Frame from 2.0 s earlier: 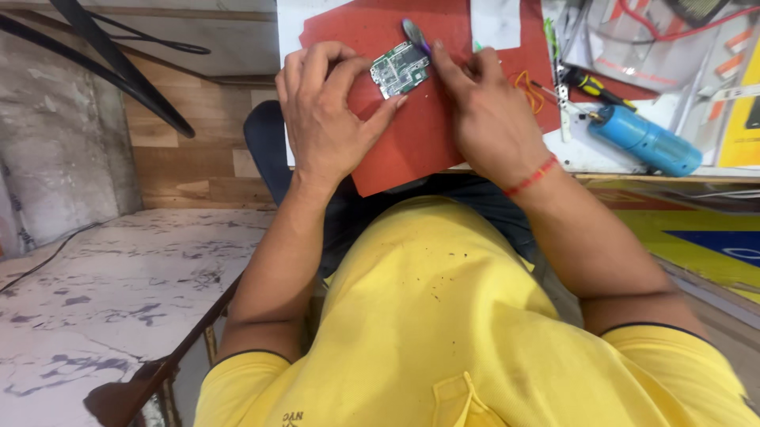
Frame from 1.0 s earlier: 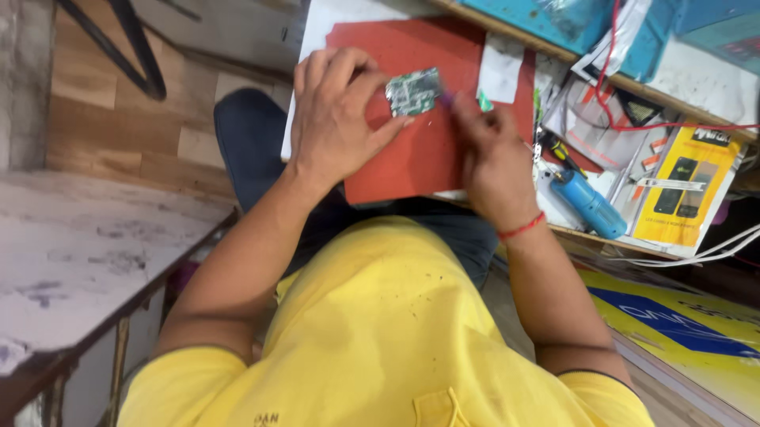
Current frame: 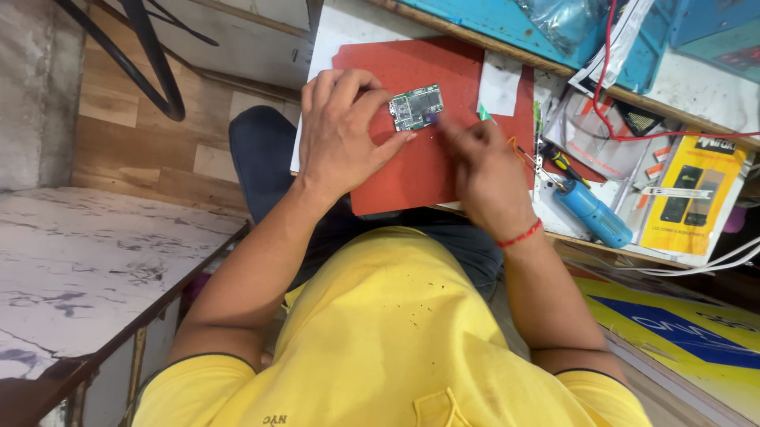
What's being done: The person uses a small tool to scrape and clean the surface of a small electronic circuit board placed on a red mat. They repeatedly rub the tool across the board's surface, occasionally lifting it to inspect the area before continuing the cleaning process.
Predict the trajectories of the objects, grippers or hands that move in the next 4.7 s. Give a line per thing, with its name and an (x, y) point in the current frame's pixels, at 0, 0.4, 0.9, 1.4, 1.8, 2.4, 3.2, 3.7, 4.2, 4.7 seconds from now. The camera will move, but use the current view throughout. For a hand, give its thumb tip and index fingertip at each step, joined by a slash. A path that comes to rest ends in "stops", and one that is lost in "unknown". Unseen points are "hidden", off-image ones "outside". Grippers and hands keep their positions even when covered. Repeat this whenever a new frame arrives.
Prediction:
purple toothbrush: (431, 119) (418, 129) (429, 120) (424, 124) (440, 110) (421, 130) (418, 105) (447, 113) (433, 126) (440, 121)
left hand: (408, 137)/(389, 101) (408, 140)/(388, 102) (412, 139)/(391, 102) (413, 138)/(397, 102) (416, 140)/(398, 102) (415, 139)/(400, 102) (414, 137)/(402, 93) (411, 138)/(397, 104) (413, 141)/(400, 104) (417, 138)/(409, 100)
right hand: (466, 160)/(439, 117) (452, 165)/(429, 134) (465, 160)/(437, 120) (460, 163)/(434, 127) (472, 151)/(452, 113) (453, 168)/(431, 136) (453, 154)/(431, 112) (475, 157)/(459, 112) (469, 170)/(446, 122) (470, 174)/(451, 113)

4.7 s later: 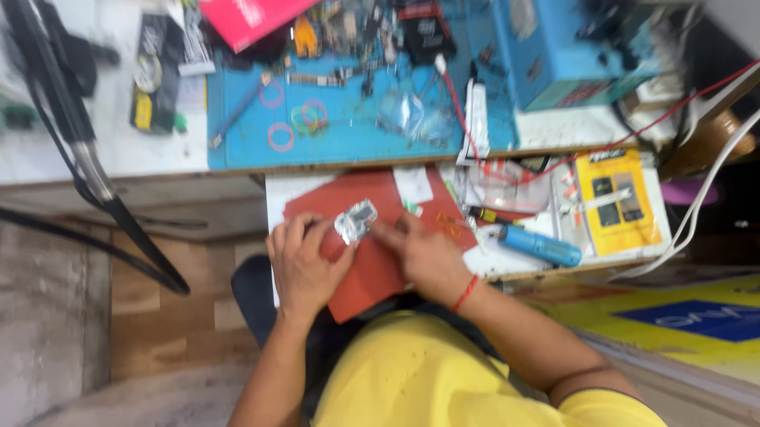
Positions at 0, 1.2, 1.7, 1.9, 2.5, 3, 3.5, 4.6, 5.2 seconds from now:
purple toothbrush: (365, 227) (370, 295) (360, 274) (339, 256) (338, 241) (333, 238) (337, 249) (326, 242) (319, 239)
left hand: (351, 246)/(333, 223) (363, 283)/(375, 304) (339, 313)/(347, 279) (321, 297)/(326, 271) (331, 289)/(332, 255) (323, 286)/(325, 255) (321, 291)/(326, 262) (314, 284)/(316, 258) (306, 283)/(310, 258)
right hand: (406, 255)/(369, 218) (399, 273)/(384, 240) (393, 256)/(363, 249) (378, 237)/(365, 204) (367, 234)/(360, 203) (371, 245)/(369, 214) (368, 242)/(367, 212) (374, 235)/(368, 214) (379, 237)/(374, 214)

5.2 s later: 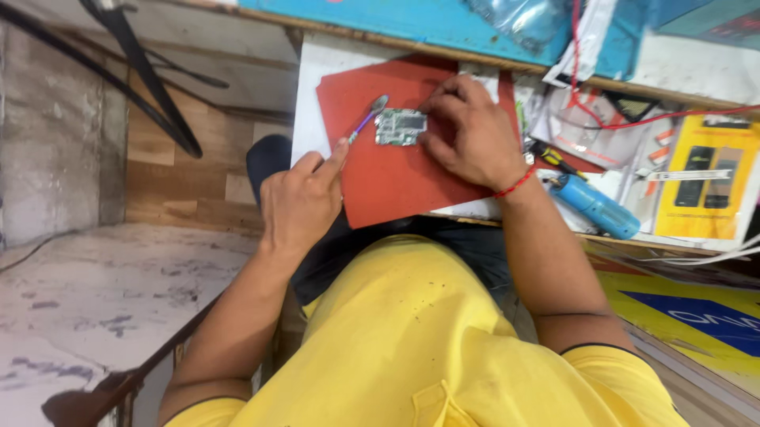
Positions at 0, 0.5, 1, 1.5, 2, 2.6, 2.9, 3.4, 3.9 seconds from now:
purple toothbrush: (361, 126) (369, 134) (370, 138) (369, 125) (377, 131) (393, 149) (382, 144) (393, 150) (392, 154)
left hand: (336, 172)/(346, 145) (339, 178)/(352, 151) (341, 178)/(356, 150) (343, 171)/(354, 143) (347, 177)/(363, 146) (358, 190)/(378, 160) (352, 178)/(367, 154) (362, 188)/(378, 161) (357, 191)/(376, 164)

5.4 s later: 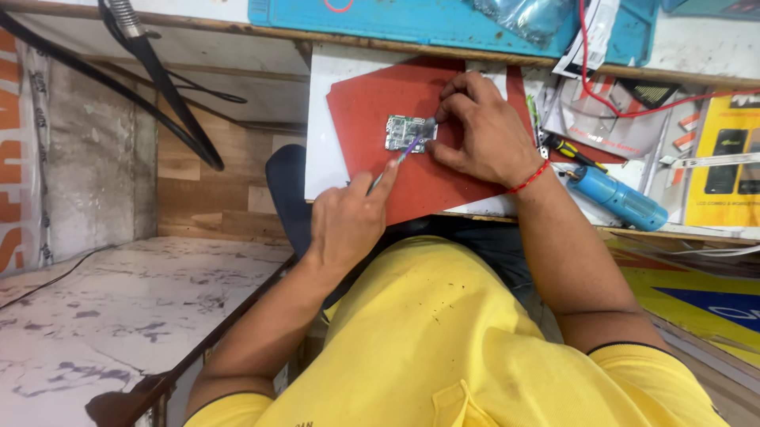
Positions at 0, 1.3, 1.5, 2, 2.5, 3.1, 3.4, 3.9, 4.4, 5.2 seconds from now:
purple toothbrush: (404, 154) (375, 145) (381, 155) (379, 146) (383, 145) (393, 149) (405, 158) (403, 159) (396, 158) (460, 97)
small green circuit board: (411, 133) (415, 137) (411, 134) (412, 138) (417, 135) (417, 130) (411, 133) (409, 133) (409, 131) (400, 147)
left hand: (376, 189)/(395, 161) (343, 187)/(360, 159) (350, 190)/(368, 162) (348, 186)/(364, 158) (361, 185)/(373, 161) (364, 192)/(381, 161) (369, 198)/(386, 171) (366, 193)/(382, 166) (361, 189)/(378, 161) (393, 168)/(382, 124)
right hand: (437, 143)/(447, 118) (436, 149)/(443, 124) (432, 148)/(438, 121) (438, 150)/(438, 123) (442, 148)/(442, 118) (443, 144)/(444, 117) (440, 148)/(439, 119) (437, 147)/(437, 120) (436, 148)/(438, 121) (477, 136)/(475, 110)

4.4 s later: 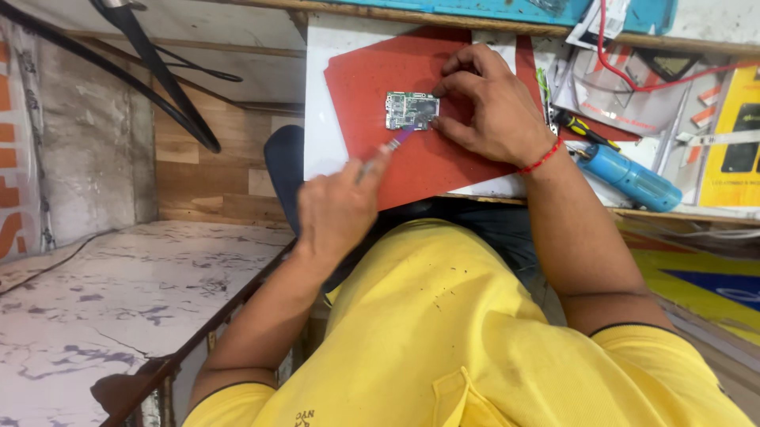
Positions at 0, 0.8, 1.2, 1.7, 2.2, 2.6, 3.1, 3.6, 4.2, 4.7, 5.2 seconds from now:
purple toothbrush: (399, 139) (466, 72) (417, 111) (431, 121) (417, 131) (420, 130) (421, 125) (433, 108) (426, 128) (418, 126) (417, 116)
small green circuit board: (412, 110) (403, 127) (412, 114) (411, 116) (411, 116) (415, 115) (417, 114) (416, 116) (416, 111) stops
left hand: (363, 172)/(380, 142) (396, 150)/(384, 102) (406, 146)/(394, 77) (403, 141)/(392, 89) (409, 135)/(377, 106) (405, 141)/(386, 107) (412, 141)/(382, 114) (410, 144)/(382, 118) (410, 137)/(389, 104) (410, 135)/(385, 95) (401, 140)/(383, 99)
right hand: (441, 128)/(442, 99) (484, 113)/(481, 85) (451, 169)/(427, 129) (460, 164)/(434, 125) (464, 167)/(430, 125) (463, 171)/(434, 131) (465, 161)/(436, 119) (470, 154)/(447, 113) (468, 170)/(440, 126) (471, 148)/(436, 116) (464, 141)/(429, 107)

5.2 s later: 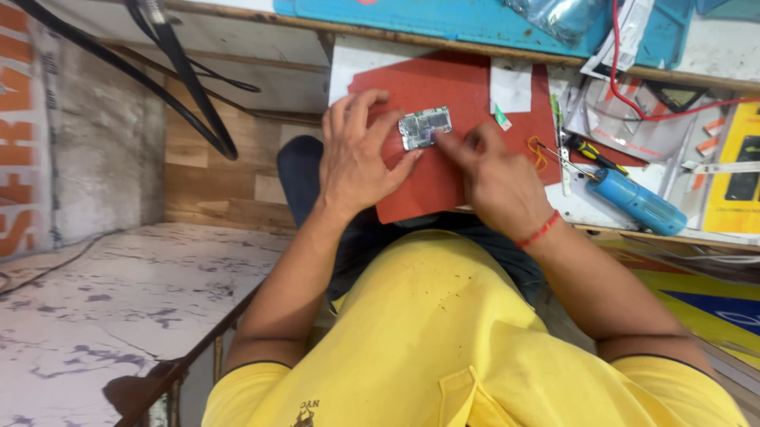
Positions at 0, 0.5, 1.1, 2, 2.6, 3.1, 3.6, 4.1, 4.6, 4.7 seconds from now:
purple toothbrush: (429, 135) (430, 116) (446, 127) (434, 128) (426, 120) (427, 127) (425, 127) (431, 112) (439, 131) (440, 105)
right hand: (472, 162)/(440, 128) (470, 158)/(445, 118) (472, 163)/(450, 124) (472, 160)/(444, 124) (467, 165)/(436, 129) (468, 162)/(440, 123) (467, 161)/(439, 124) (471, 153)/(443, 118) (476, 170)/(449, 129) (468, 151)/(445, 110)

